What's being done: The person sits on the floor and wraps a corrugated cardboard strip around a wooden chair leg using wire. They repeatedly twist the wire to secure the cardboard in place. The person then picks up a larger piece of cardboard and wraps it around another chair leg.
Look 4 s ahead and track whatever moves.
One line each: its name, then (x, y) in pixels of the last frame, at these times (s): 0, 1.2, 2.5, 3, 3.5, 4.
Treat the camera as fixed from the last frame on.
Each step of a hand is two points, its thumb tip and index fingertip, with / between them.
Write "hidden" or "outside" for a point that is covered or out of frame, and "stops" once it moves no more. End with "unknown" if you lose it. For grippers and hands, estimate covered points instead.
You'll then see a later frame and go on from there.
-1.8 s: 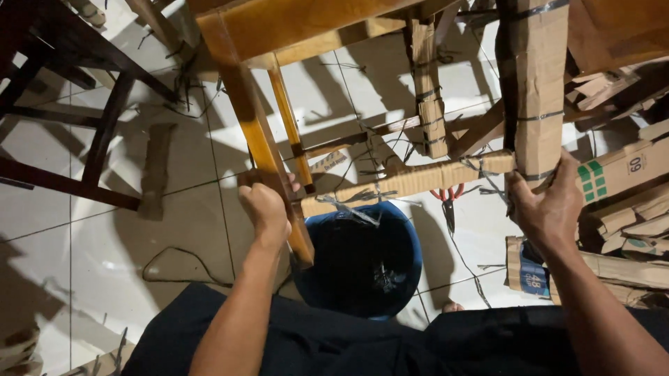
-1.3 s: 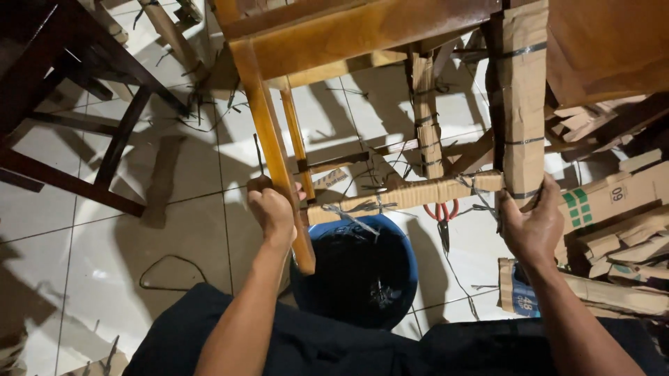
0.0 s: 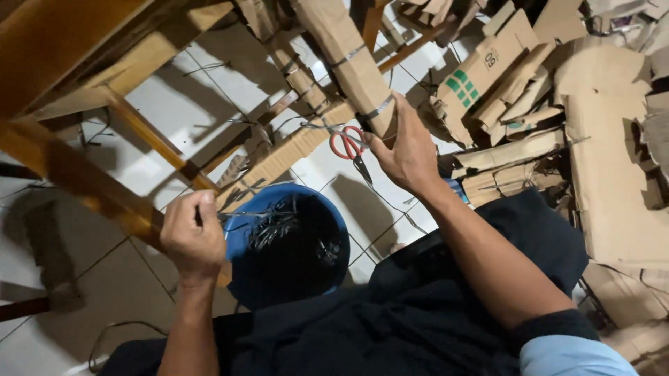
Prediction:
wooden chair partly wrapped in cardboard: (199, 89) (207, 74) (180, 62) stops
long creased cardboard sheet: (510, 153) (518, 139) (209, 213) (52, 238) (41, 228) (69, 215)
left hand: (200, 191)/(207, 196) (215, 182)/(221, 182) (255, 236)/(241, 215) (49, 255)/(71, 224) outside/(15, 250) (52, 230)/(86, 228)
right hand: (367, 134)/(393, 92) (469, 140)/(469, 145) (143, 145)/(165, 143) (155, 264)/(150, 244) (167, 242)/(177, 211) (172, 250)/(180, 237)

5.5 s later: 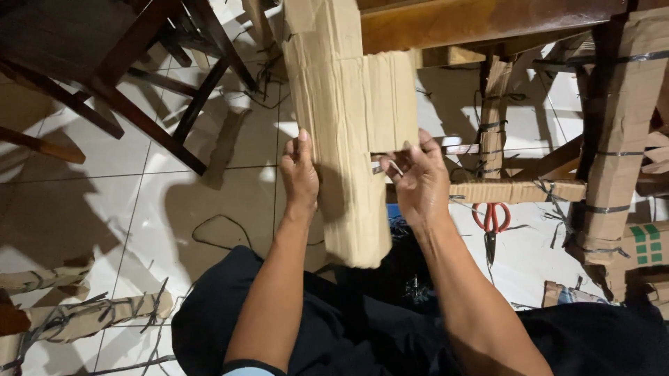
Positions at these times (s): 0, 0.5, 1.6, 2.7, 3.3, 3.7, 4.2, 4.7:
long creased cardboard sheet: (343, 131) (355, 140) (351, 135) (346, 132) (354, 132) (356, 131) (359, 138) (358, 138)
left hand: (303, 136)/(310, 143) (304, 132)/(320, 140) (298, 136)/(305, 154) (303, 138)/(308, 153) (379, 162)/(336, 135) (381, 164)/(341, 133) (380, 178)/(347, 147) (377, 182)/(348, 155)
right hand: (413, 148)/(414, 131) (404, 153)/(374, 171) (405, 157)/(414, 150) (382, 168)/(381, 157) (387, 172)/(398, 144) (380, 239)/(387, 232) (389, 239)/(380, 247) (388, 241)/(380, 248)

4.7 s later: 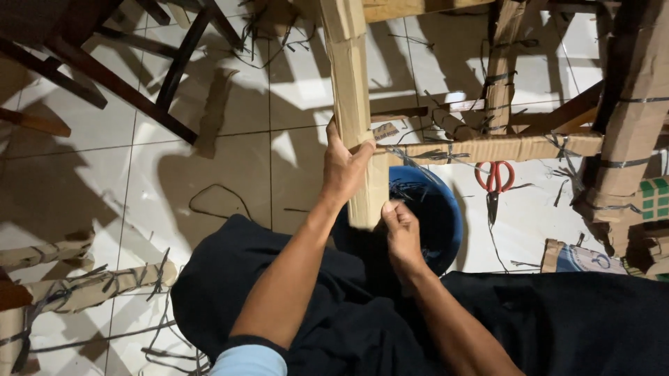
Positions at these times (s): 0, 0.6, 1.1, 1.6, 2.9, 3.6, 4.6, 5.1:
long creased cardboard sheet: (352, 94) (349, 89) (351, 91) (352, 89) (349, 79) (354, 82) stops
left hand: (374, 141)/(342, 112) (373, 105)/(333, 81) (375, 114)/(334, 90) (369, 117)/(336, 93) (381, 108)/(335, 89) (391, 118)/(337, 91) (380, 132)/(350, 106) (368, 132)/(348, 103)
right hand: (387, 204)/(379, 212) (380, 178)/(376, 180) (378, 185)/(373, 182) (340, 204)/(377, 171) (350, 190)/(359, 170) (372, 181)/(365, 178) (367, 186)/(364, 179) (363, 187)/(360, 172)

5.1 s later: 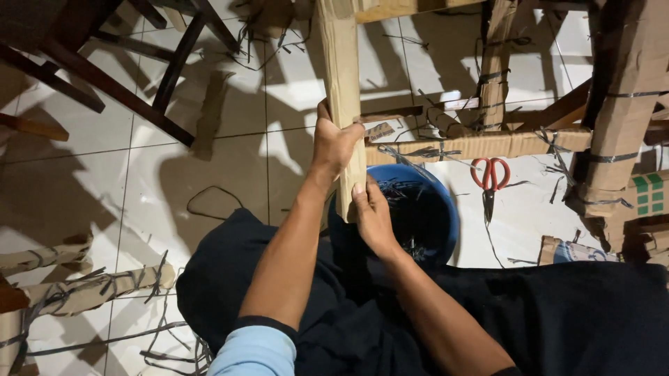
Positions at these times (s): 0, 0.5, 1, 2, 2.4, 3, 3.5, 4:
long creased cardboard sheet: (343, 84) (339, 81) (338, 80) (341, 86) (341, 87) (337, 71) (339, 76) (337, 82)
left hand: (360, 130)/(340, 103) (357, 113)/(340, 100) (366, 128)/(335, 116) (370, 166)/(350, 139) (363, 170)/(350, 147) (361, 170)/(349, 156) (365, 173)/(350, 142) (364, 181)/(356, 161)
right hand: (356, 185)/(354, 171) (356, 178)/(351, 169) (351, 180)/(359, 163) (355, 181)/(348, 178) (360, 192)/(353, 180) (324, 136)/(355, 95) (332, 118)/(351, 95) (327, 116)/(347, 93)

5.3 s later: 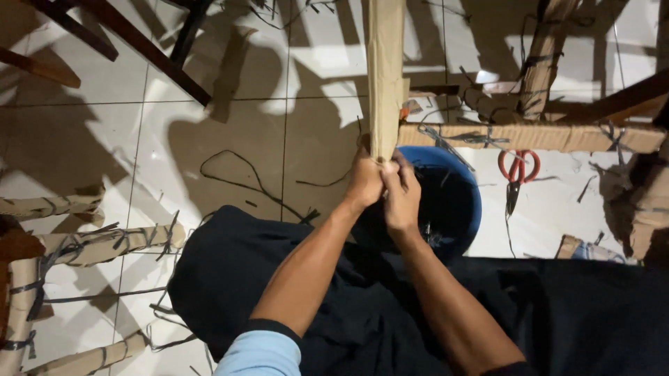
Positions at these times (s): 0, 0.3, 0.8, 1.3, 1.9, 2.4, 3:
long creased cardboard sheet: (386, 68) (383, 79) (383, 88) (384, 85) (384, 76) (384, 65) (383, 65)
short black tying wire: hidden hidden hidden (436, 196) (400, 163) (396, 157) (393, 159)
left hand: (397, 161)/(381, 135) (389, 159)/(375, 138) (391, 162)/(377, 138) (395, 164)/(377, 139) (385, 142)/(372, 137) (372, 139)/(390, 149) (374, 133)/(389, 143)
right hand: (389, 165)/(396, 149) (384, 168)/(389, 149) (432, 196)/(430, 198) (457, 177)/(439, 182) (406, 167)/(398, 174) (396, 166)/(396, 180) (398, 173)/(395, 177)

